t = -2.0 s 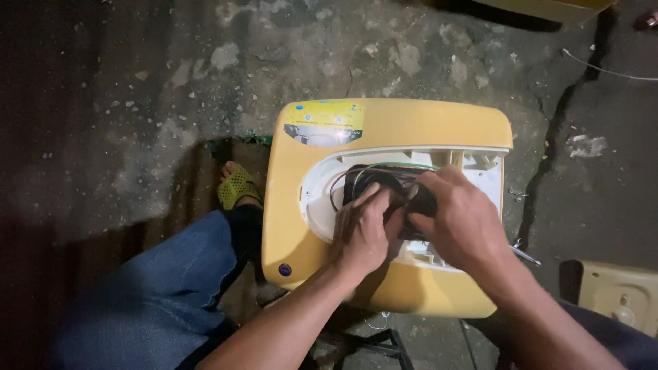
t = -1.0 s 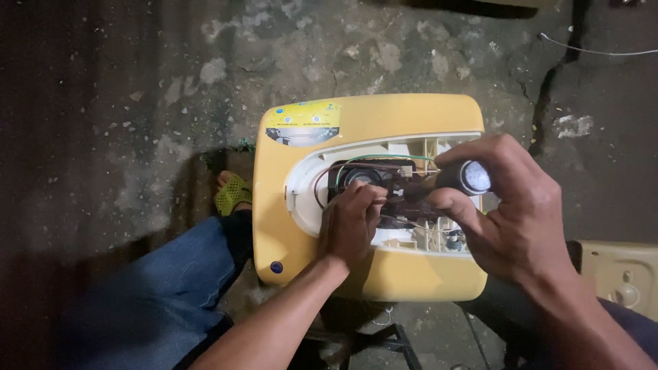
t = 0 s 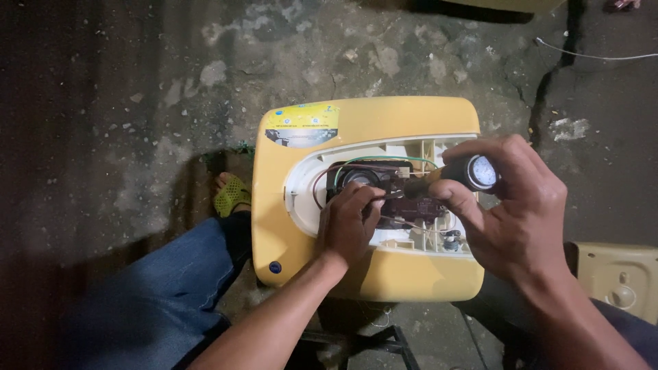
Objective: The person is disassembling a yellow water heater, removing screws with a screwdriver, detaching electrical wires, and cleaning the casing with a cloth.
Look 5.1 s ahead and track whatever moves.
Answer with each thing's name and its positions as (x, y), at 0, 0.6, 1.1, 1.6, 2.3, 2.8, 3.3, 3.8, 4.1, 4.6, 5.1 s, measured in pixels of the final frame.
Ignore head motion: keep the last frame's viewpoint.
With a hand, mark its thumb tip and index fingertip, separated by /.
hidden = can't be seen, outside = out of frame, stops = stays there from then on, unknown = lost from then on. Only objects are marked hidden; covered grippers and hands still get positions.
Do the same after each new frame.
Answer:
screwdriver with orange and black handle: (440, 180) (439, 182) (435, 180) (441, 170) (443, 169) (435, 171) (435, 172) (411, 189) (408, 193) (400, 185) (399, 187)
right hand: (429, 187)/(452, 159) (425, 187)/(448, 160) (409, 179)/(435, 157) (424, 188)/(453, 147) (425, 183)/(462, 142) (419, 188)/(451, 145) (419, 188)/(446, 147) (417, 193)/(405, 150) (401, 214)/(425, 173) (405, 206)/(431, 171) (406, 202)/(427, 181)

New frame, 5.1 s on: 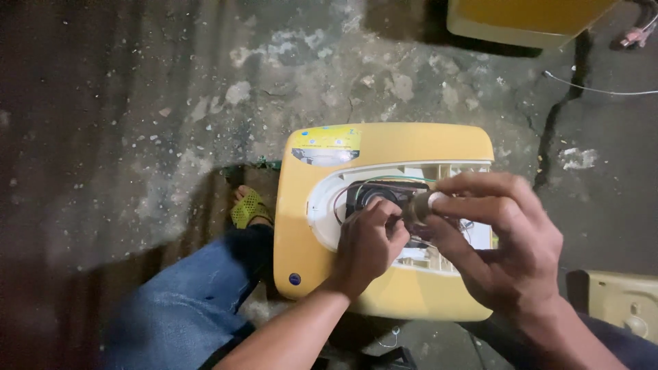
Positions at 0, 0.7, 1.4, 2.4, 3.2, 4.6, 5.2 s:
screwdriver with orange and black handle: (419, 208) (424, 203) (427, 198) (426, 201) (428, 196) (429, 207) (430, 209)
right hand: (425, 221)/(447, 203) (443, 219)/(447, 194) (434, 213)/(445, 191) (435, 214)/(450, 191) (434, 208)/(455, 186) (426, 221)/(457, 200) (421, 227)/(447, 207)

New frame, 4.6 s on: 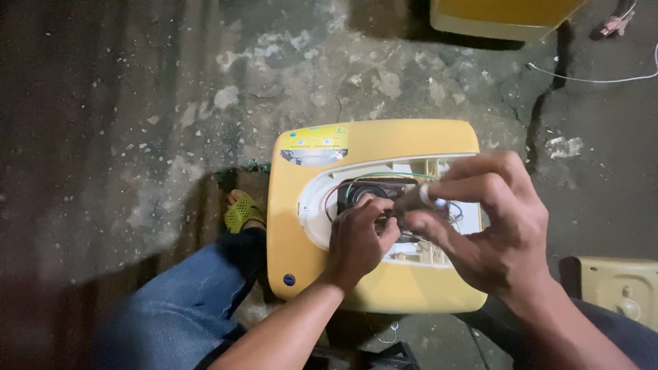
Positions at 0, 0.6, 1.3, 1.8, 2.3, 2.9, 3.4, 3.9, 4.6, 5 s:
screwdriver with orange and black handle: (412, 200) (414, 202) (412, 198) (421, 207) (420, 214) (408, 206) (411, 210) (413, 203) (430, 208) (420, 220)
left hand: (391, 223)/(392, 210) (393, 223)/(393, 211) (394, 223)/(394, 208) (393, 223)/(381, 187) (392, 223)/(389, 208) (393, 223)/(389, 215) stops
right hand: (410, 214)/(440, 192) (406, 221)/(429, 199) (413, 217)/(440, 197) (418, 220)/(447, 204) (409, 230)/(431, 212) (416, 222)/(413, 178) (411, 226)/(434, 196) (422, 222)/(444, 194) (431, 218)/(472, 175) (422, 245)/(427, 202)

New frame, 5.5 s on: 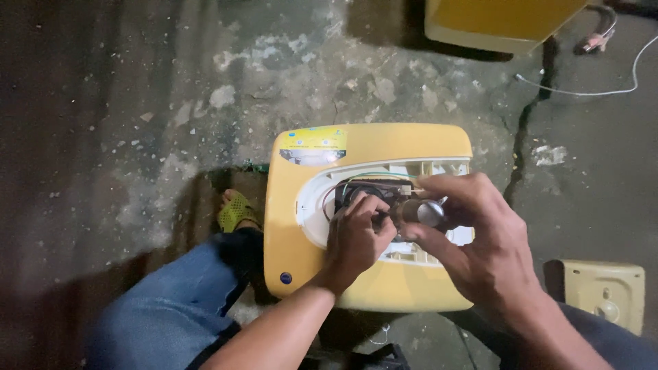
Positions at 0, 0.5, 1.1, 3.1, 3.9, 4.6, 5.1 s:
screwdriver with orange and black handle: (411, 212) (410, 212) (407, 216) (513, 176) (496, 179) (486, 165) (483, 171)
left hand: (386, 222)/(383, 215) (387, 222)/(384, 214) (388, 225)/(383, 216) (358, 208)/(356, 193) (368, 208)/(362, 182) (348, 199)/(341, 174) (357, 210)/(349, 186)
right hand: (410, 232)/(429, 192) (410, 239)/(419, 198) (401, 241)/(422, 201) (566, 209)/(559, 174) (593, 165)/(575, 160) (578, 142)/(559, 146) (580, 146)/(567, 146)

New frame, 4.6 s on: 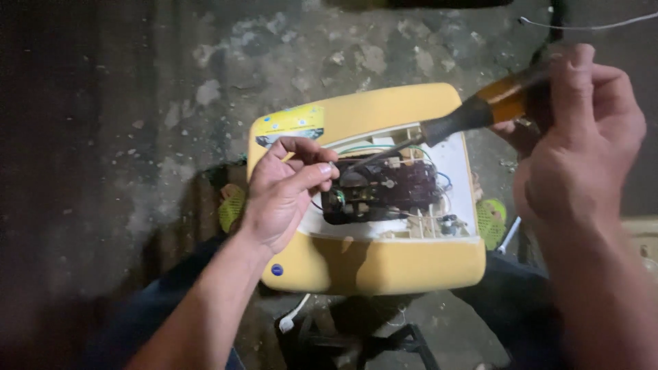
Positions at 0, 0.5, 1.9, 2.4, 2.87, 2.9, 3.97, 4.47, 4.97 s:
screwdriver with orange and black handle: (473, 113) (471, 121) (349, 163) (334, 181) (323, 174) (320, 175) (355, 181) (344, 184) (346, 174)
left hand: (323, 174)/(312, 148) (333, 185)/(323, 160) (320, 199)/(330, 171) (329, 197)/(331, 182) (326, 196)/(332, 180) (325, 196)/(333, 179) outside unknown
right hand: (584, 61)/(563, 74) (589, 67)/(575, 73) (361, 167)/(361, 131) (334, 203)/(337, 156) (330, 194)/(329, 163) (332, 192)/(327, 163) (329, 193)/(347, 169) (326, 196)/(345, 164) (326, 189)/(349, 166)

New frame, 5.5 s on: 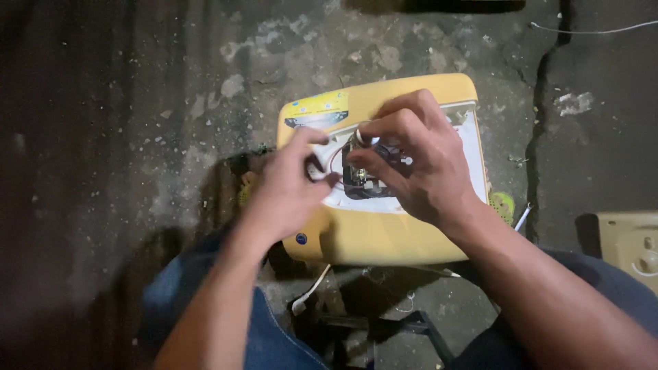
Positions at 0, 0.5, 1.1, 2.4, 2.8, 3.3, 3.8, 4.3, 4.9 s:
screwdriver with orange and black handle: (359, 139) (361, 133) (350, 144) (348, 162) (341, 158) (331, 162) (341, 165) (338, 164) (346, 153)
left hand: (335, 181)/(330, 148) (351, 186)/(355, 161) (359, 168)/(364, 157) (362, 176)/(362, 156) (364, 178)/(363, 162) (361, 169)/(365, 163) (361, 173)/(362, 178) (359, 176)/(361, 175) (355, 179)/(354, 175)
right hand: (351, 160)/(365, 131) (353, 151)/(375, 118) (346, 162)/(357, 137) (338, 185)/(331, 141) (328, 186)/(337, 139) (332, 187)/(326, 149) (336, 182)/(334, 146) (330, 185)/(335, 148) (332, 164)/(336, 135)

